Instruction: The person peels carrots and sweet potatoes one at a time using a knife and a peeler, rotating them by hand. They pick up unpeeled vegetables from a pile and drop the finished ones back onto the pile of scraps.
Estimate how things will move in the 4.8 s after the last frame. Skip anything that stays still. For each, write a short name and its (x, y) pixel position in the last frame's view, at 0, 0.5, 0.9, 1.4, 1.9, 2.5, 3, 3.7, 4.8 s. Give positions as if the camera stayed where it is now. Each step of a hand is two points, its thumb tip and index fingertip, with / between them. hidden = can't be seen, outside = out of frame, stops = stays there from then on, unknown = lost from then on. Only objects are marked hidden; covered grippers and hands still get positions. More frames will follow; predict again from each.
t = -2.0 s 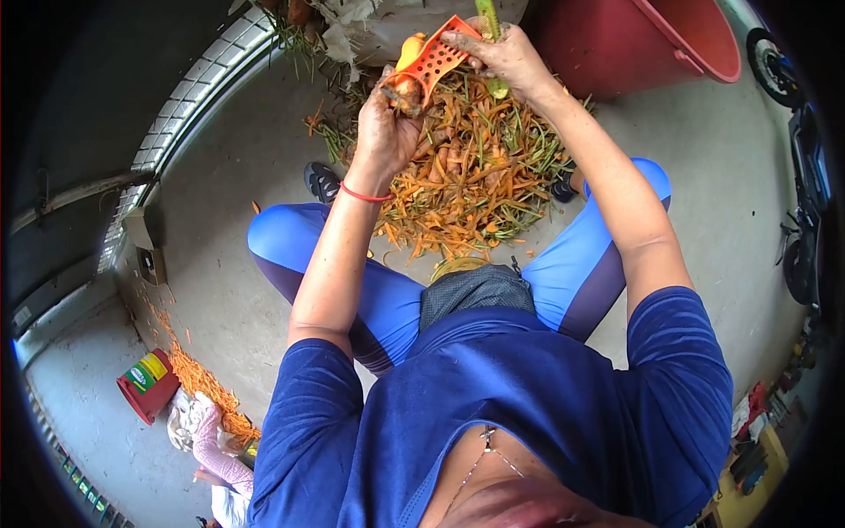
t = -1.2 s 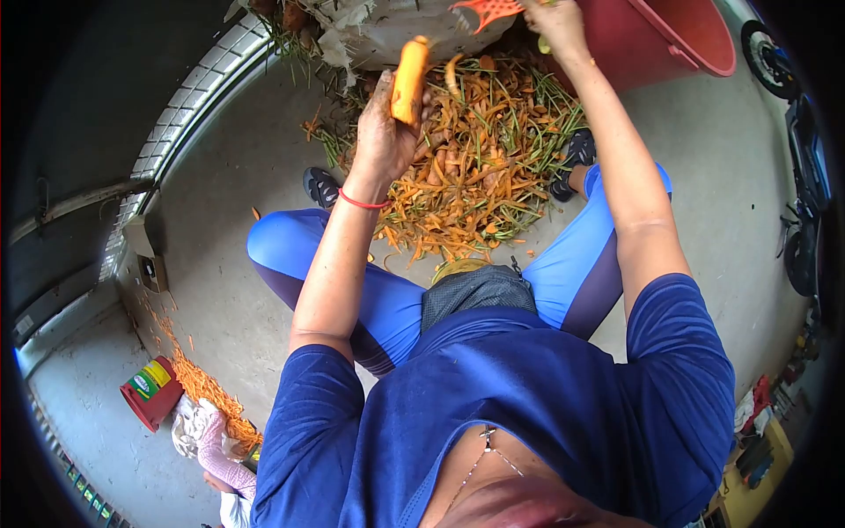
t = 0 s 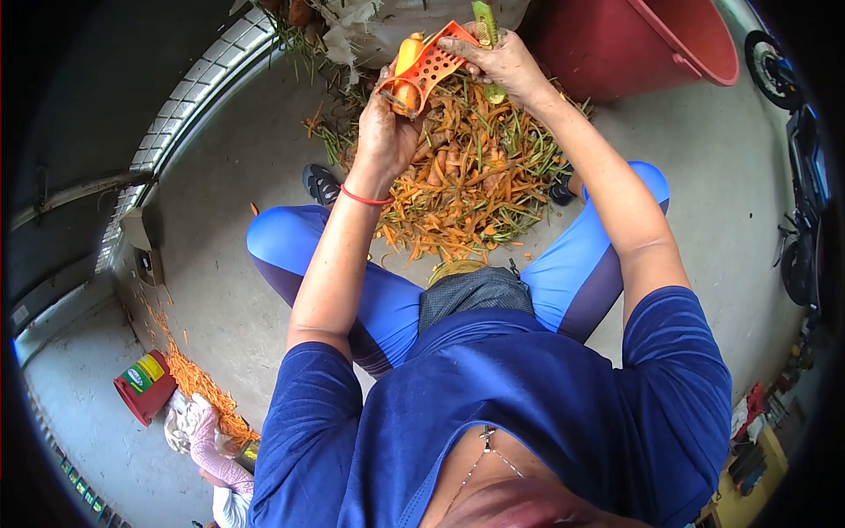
short peeled carrot: (408, 71) (330, 89) (330, 89) (330, 89) (329, 89) (328, 88) (429, 80) (411, 48) (410, 61)
orange plastic peeler: (433, 63) (472, 46) (484, 66) (476, 95) (470, 83) (473, 67) (497, 32) (456, 51) (480, 20)
green-handled knife: (486, 32) (508, 16) (512, 40) (510, 80) (504, 67) (517, 49) (567, 15) (522, 23) (552, 11)
left hand: (384, 76)/(401, 63) (436, 120)/(438, 107) (416, 160)/(410, 159) (341, 105)/(331, 98) (340, 85)/(341, 76) (315, 88)/(324, 92) (406, 69)/(438, 72) (391, 64)/(415, 48) (388, 68)/(406, 50)
right hand: (444, 45)/(445, 47) (483, 24)/(497, 27) (491, 50)/(499, 39) (506, 86)/(495, 70) (496, 79)/(485, 62) (493, 57)/(497, 42) (524, 18)/(519, 17) (477, 31)/(480, 37) (512, 6)/(518, 13)

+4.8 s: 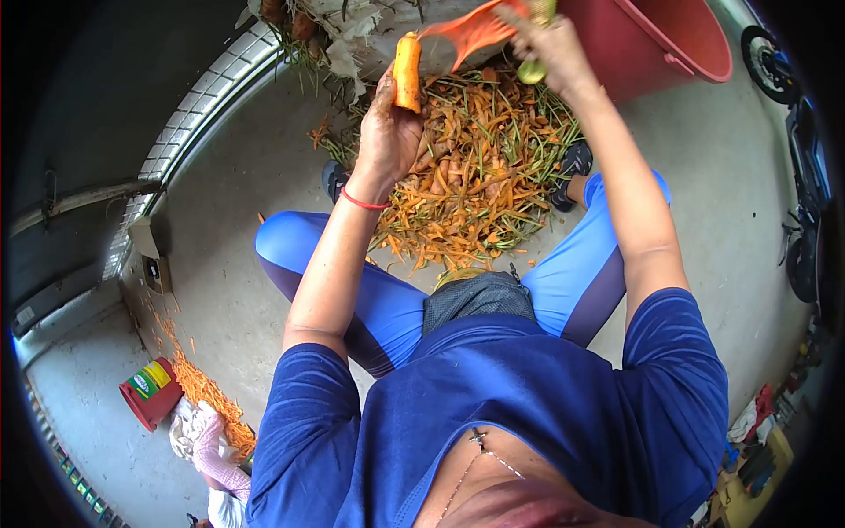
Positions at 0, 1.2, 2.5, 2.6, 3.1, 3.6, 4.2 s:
orange plastic peeler: (473, 30) (459, 45) (441, 67) (442, 67) (507, 13) (450, 53) (441, 57)
green-handled knife: (541, 18) (515, 27) (495, 30) (492, 30) (557, 35) (508, 29) (498, 24)
left hand: (387, 79)/(404, 62) (393, 84)/(413, 74) (387, 79)/(406, 68) (389, 81)/(409, 70) (393, 82)/(419, 75) (388, 83)/(410, 74) (384, 81)/(406, 72)
right hand: (502, 16)/(509, 22) (480, 18)/(494, 28) (454, 48)/(457, 45) (453, 49)/(456, 46) outside/(543, 7) (464, 31)/(480, 38) (458, 38)/(461, 38)

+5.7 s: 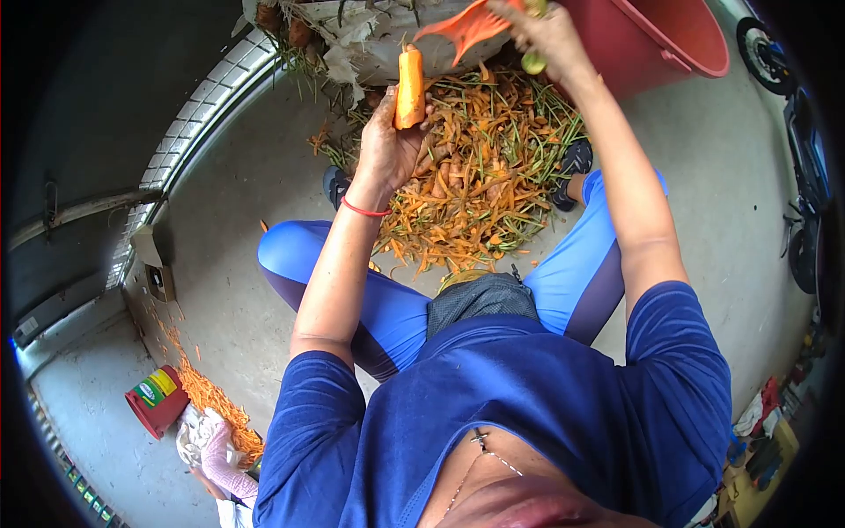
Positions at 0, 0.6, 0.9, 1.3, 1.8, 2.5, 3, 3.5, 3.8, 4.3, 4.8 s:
short peeled carrot: (409, 87) (421, 92) (424, 94) (415, 109) (433, 99) (395, 79) (426, 71) (425, 87) (422, 80) (411, 80) (422, 85)
orange plastic peeler: (469, 26) (502, 11) (459, 38) (475, 127) (476, 149) stops
green-handled knife: (535, 13) (554, 37) (521, 18) (502, 106) (478, 103) (486, 81) (467, 64) (478, 50) (443, 84) (450, 72) (471, 59)
left hand: (388, 91)/(411, 84) (398, 95)/(421, 90) (409, 90)/(421, 84) (418, 105)/(423, 105) (442, 110)/(426, 92) (409, 76)/(419, 65) (419, 67)/(434, 46) (416, 88)/(430, 87) (417, 86)/(427, 74) (403, 84)/(423, 79) (423, 90)/(426, 77)
right hand: (494, 2)/(510, 17) outside/(530, 2) (478, 10)/(499, 23) (484, 112)/(497, 125) (469, 106)/(480, 99) (477, 84)/(485, 97) (442, 105)/(444, 73) (466, 68)/(473, 39) (449, 93)/(447, 71) (458, 78)/(457, 62) (473, 61)/(472, 51)

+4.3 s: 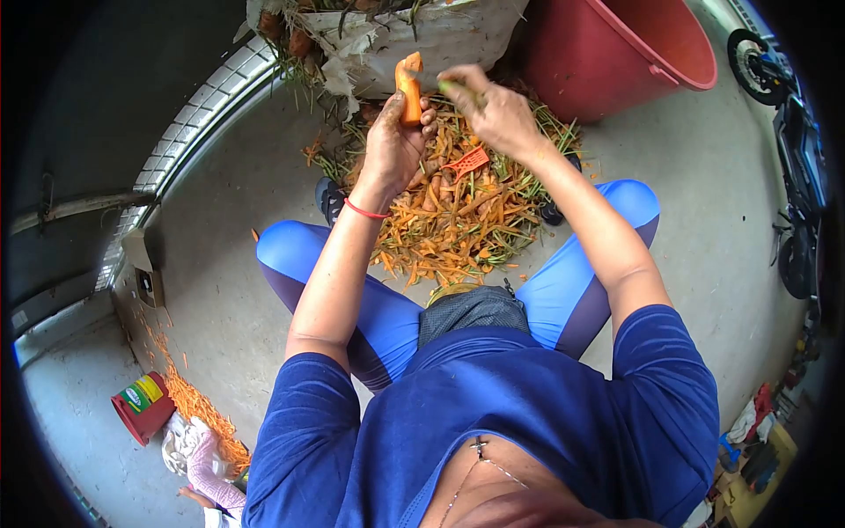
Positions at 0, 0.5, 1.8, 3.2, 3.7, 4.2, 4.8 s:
short peeled carrot: (408, 92) (418, 98) (415, 103) (686, 41) hidden hidden hidden
green-handled knife: (445, 86) (466, 74) (436, 101) (679, 60) (501, 151) (484, 160) (506, 151)
left hand: (400, 96)/(419, 91) (419, 102)/(422, 90) (420, 121)/(407, 105) (395, 146)/(388, 133) (368, 188)/(366, 170) (402, 163)/(395, 153) (429, 173)/(420, 174)
right hand: (453, 91)/(452, 76) (467, 75)/(467, 66) (441, 110)/(458, 102) (685, 23)/(678, 24) (489, 150)/(492, 150) (471, 159)/(479, 156) (496, 150)/(497, 148)

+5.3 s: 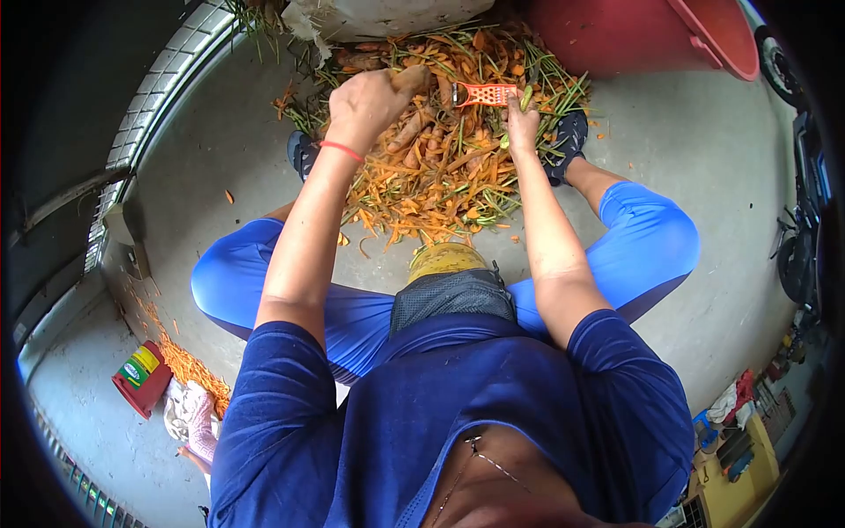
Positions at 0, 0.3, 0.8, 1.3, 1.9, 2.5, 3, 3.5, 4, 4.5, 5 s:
orange plastic peeler: (486, 95) (504, 94) (530, 91) (573, 9) outside outside outside outside outside (423, 26) outside
green-handled knife: (526, 100) (537, 107) (554, 116) (607, 50) outside outside outside outside outside outside outside
long carrot with green stalks: (409, 81) (471, 67) (473, 76) outside outside outside (423, 9) outside (396, 14) (421, 17) (390, 15)
left hand: (415, 88)/(388, 92) (452, 89)/(443, 56) (444, 96)/(428, 65) (429, 23)/(431, 36) (349, 10)/(379, 30) (350, 15)/(369, 14) (398, 55)/(390, 37) (405, 62)/(385, 21) (404, 71)/(392, 23) (394, 78)/(390, 33) (358, 91)/(360, 39)
right hand: (512, 93)/(511, 90) (525, 97)/(525, 95) (550, 100)/(552, 101) (600, 27)/(594, 22) outside outside outside outside outside outside outside

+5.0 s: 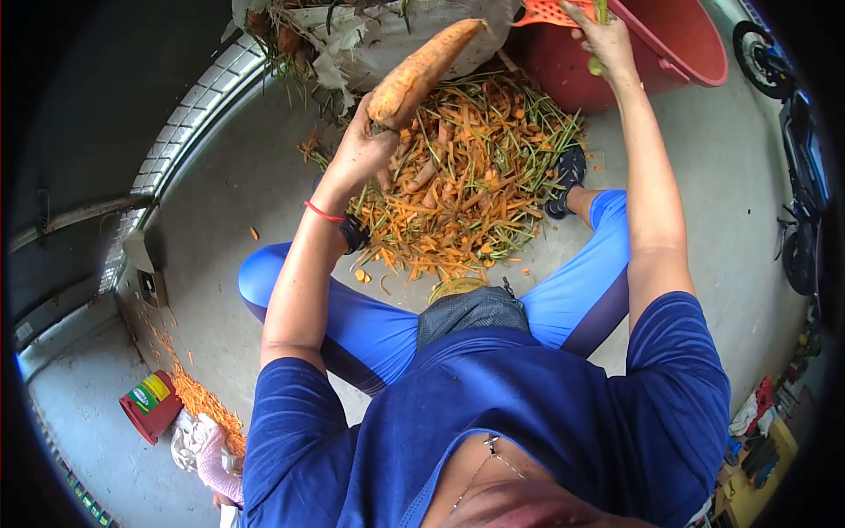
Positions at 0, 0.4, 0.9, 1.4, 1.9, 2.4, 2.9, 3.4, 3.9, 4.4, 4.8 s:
orange plastic peeler: (548, 12) (436, 89) (534, 14) (450, 81) (483, 47) (513, 40) (450, 83) (561, 30) (487, 17) (450, 78) (500, 36)
green-handled knife: (601, 16) (484, 47) (595, 20) (504, 42) (542, 28) (567, 31) (498, 43) (603, 26) (546, 29) (500, 44) (562, 44)
long carrot with green stalks: (419, 71) (422, 85) (414, 81) (431, 82) (417, 68) (434, 86) (435, 85) (442, 84) (455, 78) (433, 63) (428, 84)
left hand: (395, 133)/(394, 90) (415, 137)/(408, 96) (398, 139)/(396, 99) (412, 143)/(416, 105) (405, 132)/(404, 96) (413, 139)/(413, 98) (417, 130)/(414, 118) (403, 142)/(409, 116) (435, 137)/(431, 108) (426, 127)/(416, 108) (421, 136)/(414, 112)
right hand: (560, 12)/(563, 18) (450, 68)/(448, 66) (549, 0)/(552, 10) (470, 61)/(479, 64) (496, 32)/(506, 41) (531, 31)/(539, 40) (463, 64)/(470, 67) (572, 16)/(583, 27) (511, 11)/(504, 15) (465, 61)/(461, 59) (521, 27)/(526, 32)

